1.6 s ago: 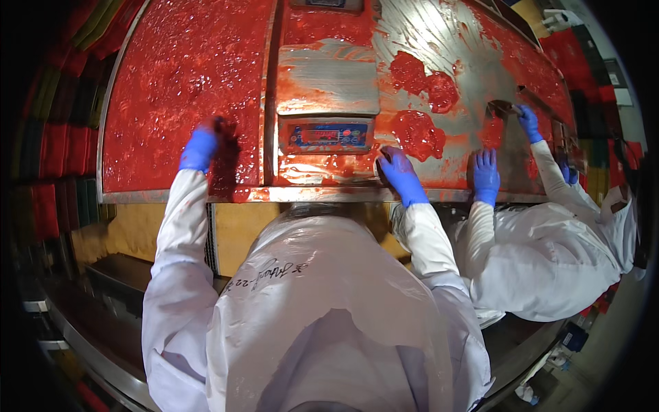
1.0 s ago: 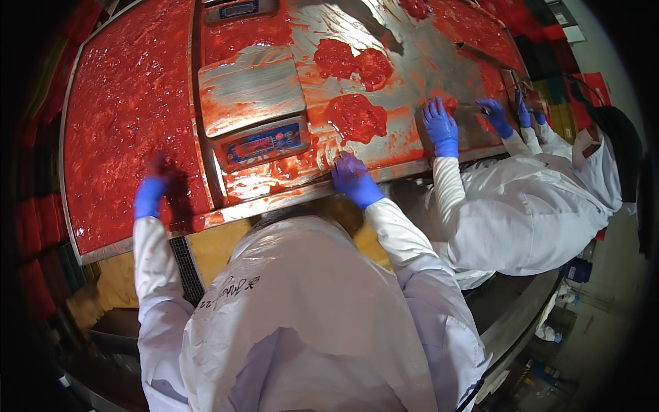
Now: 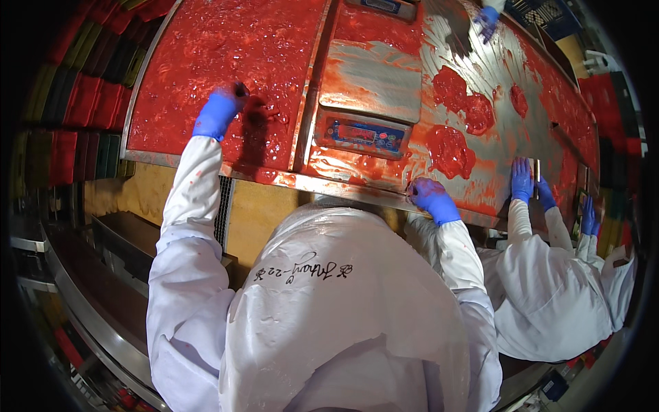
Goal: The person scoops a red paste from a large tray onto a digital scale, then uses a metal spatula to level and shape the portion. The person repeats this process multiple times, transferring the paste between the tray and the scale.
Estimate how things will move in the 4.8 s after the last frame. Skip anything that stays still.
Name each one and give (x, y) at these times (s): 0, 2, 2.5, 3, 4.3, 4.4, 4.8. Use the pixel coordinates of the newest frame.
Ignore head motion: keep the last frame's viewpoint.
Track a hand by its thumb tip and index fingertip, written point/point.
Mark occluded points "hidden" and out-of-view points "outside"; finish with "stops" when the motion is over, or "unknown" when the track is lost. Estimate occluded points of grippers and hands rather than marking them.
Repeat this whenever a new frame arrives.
metal scissors: (389, 188) (396, 34) (427, 57) (451, 103) (422, 77) (423, 84) (442, 98)
left hand: (247, 96)/(246, 94) (283, 121)/(284, 117) (271, 133)/(272, 124) (282, 131)/(282, 123) (285, 121)/(286, 115) (283, 142)/(286, 142) (284, 158)/(286, 151)
right hand: (411, 197)/(414, 192) (382, 44)/(389, 52) (411, 77)/(405, 75) (435, 119)/(427, 114) (407, 97)/(396, 95) (408, 100)/(398, 100) (428, 111)/(414, 111)

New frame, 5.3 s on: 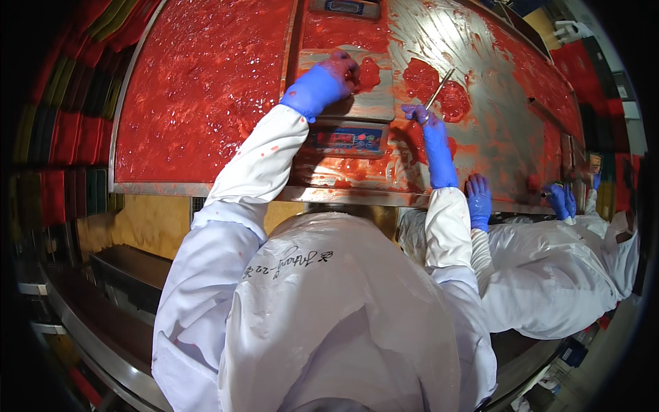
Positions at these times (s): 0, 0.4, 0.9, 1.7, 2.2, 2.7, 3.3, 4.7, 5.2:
metal scissors: (436, 95) (449, 122) (433, 111) (440, 113) (430, 112) (430, 141) hidden hidden hidden
left hand: (356, 81)/(355, 72) (265, 116)/(259, 101) (288, 156)/(292, 145) (258, 174)/(266, 173) (312, 89)/(323, 79) (264, 122)/(262, 108) (321, 84)/(325, 74) (373, 89)/(366, 75) (345, 130)/(349, 80)
right hand: (420, 110)/(407, 109) (432, 131)/(423, 130) (419, 122)/(407, 122) (423, 123)/(410, 122) (417, 119)/(405, 119) (417, 155)/(410, 159) (390, 157)/(386, 149) (388, 55)/(380, 55) (433, 88)/(408, 78)

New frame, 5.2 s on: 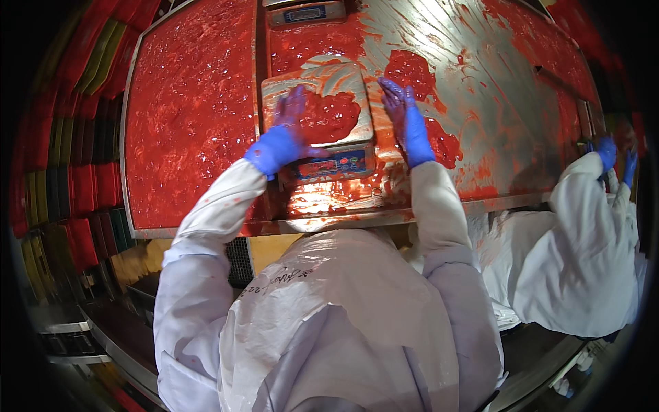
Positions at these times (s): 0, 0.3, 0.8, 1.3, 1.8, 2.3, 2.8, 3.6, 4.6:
left hand: (325, 154)/(316, 99) (409, 122)/(400, 104) (283, 94)/(276, 77) (272, 137)/(254, 114) (259, 95)/(247, 85) (236, 167)/(246, 158) (194, 162)/(202, 157) (224, 183)/(209, 175) (208, 169)/(217, 156)
right hand: (411, 85)/(383, 79) (424, 110)/(408, 92) (483, 54)/(485, 61) (447, 15)/(455, 27) (383, 35)/(374, 31) (239, 117)/(236, 111) (205, 161)/(196, 171) (303, 188)/(317, 195) (297, 196)/(303, 210)

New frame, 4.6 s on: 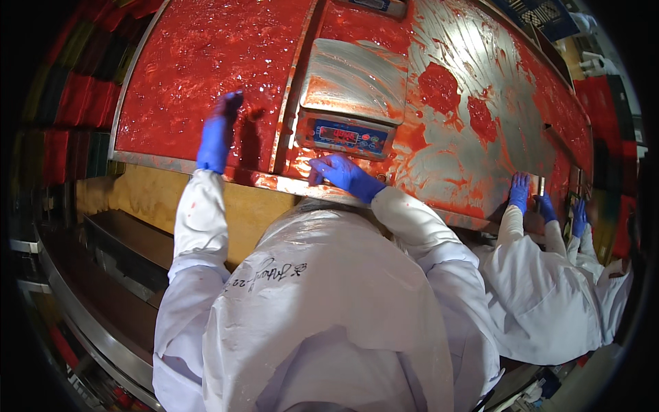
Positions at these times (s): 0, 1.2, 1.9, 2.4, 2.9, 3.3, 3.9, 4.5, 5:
left hand: (227, 100)/(239, 92) (235, 118)/(242, 110) (241, 115)/(251, 111) (329, 106)/(319, 73) (295, 111)/(300, 84) (227, 122)/(225, 108) (374, 83)/(377, 56) (286, 59)/(283, 54) (290, 102)/(297, 112)
right hand: (311, 155)/(309, 173) (351, 127)/(354, 146) (352, 132)/(350, 147) (433, 133)/(436, 125) (429, 140)/(423, 131) (335, 141)/(333, 138) (401, 106)/(393, 116) (432, 159)/(430, 163) (450, 103)/(441, 103)

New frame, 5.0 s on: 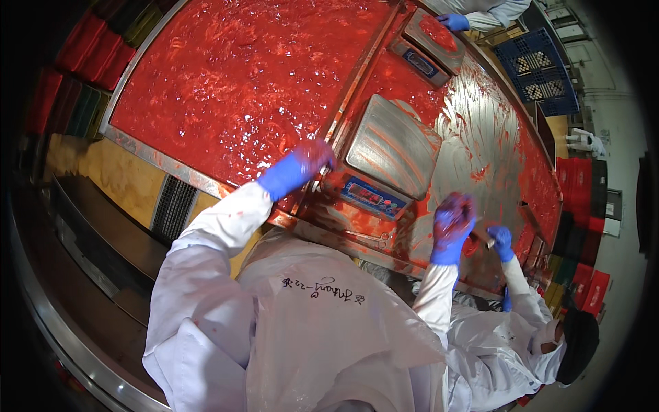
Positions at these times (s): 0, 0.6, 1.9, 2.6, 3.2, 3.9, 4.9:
digital scale with steel plate and blue display: (390, 158) (384, 158) (372, 157) (388, 168) stops
left hand: (332, 154)/(332, 163) (300, 162)/(313, 160) (357, 71)/(363, 87) (325, 117)/(336, 120) (261, 133)/(272, 130) (257, 139)/(265, 133) (293, 150)/(293, 137)
right hand: (471, 203)/(465, 203) (452, 137)/(442, 135) (386, 202)/(407, 189) (370, 196)/(348, 181) (361, 208)/(361, 222) (356, 210)/(353, 219) (391, 226)/(380, 238)

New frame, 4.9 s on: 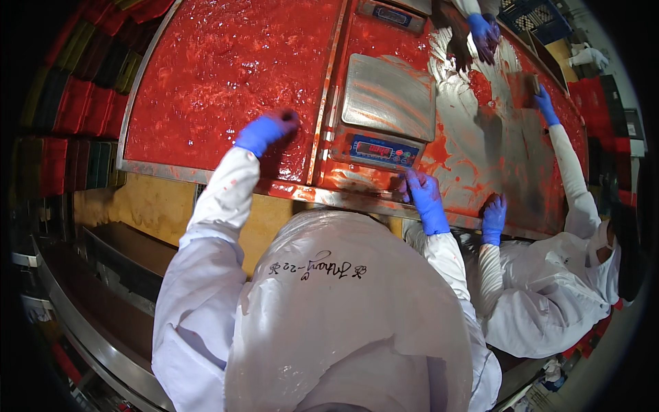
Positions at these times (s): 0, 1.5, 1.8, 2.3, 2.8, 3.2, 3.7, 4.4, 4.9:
metal scissors: (379, 192) (381, 193) (388, 192) (396, 192) (393, 194) (397, 196) (390, 194) (394, 193) (397, 193)
left hand: (296, 127)/(295, 117) (294, 136)/(296, 115) (285, 134)/(286, 123) (408, 92)/(409, 73) (283, 135)/(284, 129) (264, 82)/(261, 76) (298, 132)/(298, 122) (384, 80)/(387, 72) (274, 135)/(278, 132)
right hand: (409, 170)/(402, 185) (408, 172)/(402, 188) (413, 174)/(408, 188) (420, 166)/(413, 179) (423, 179)/(416, 191) (421, 172)/(415, 185) (415, 177)/(409, 190) (421, 171)/(413, 185) (430, 178)/(420, 190)

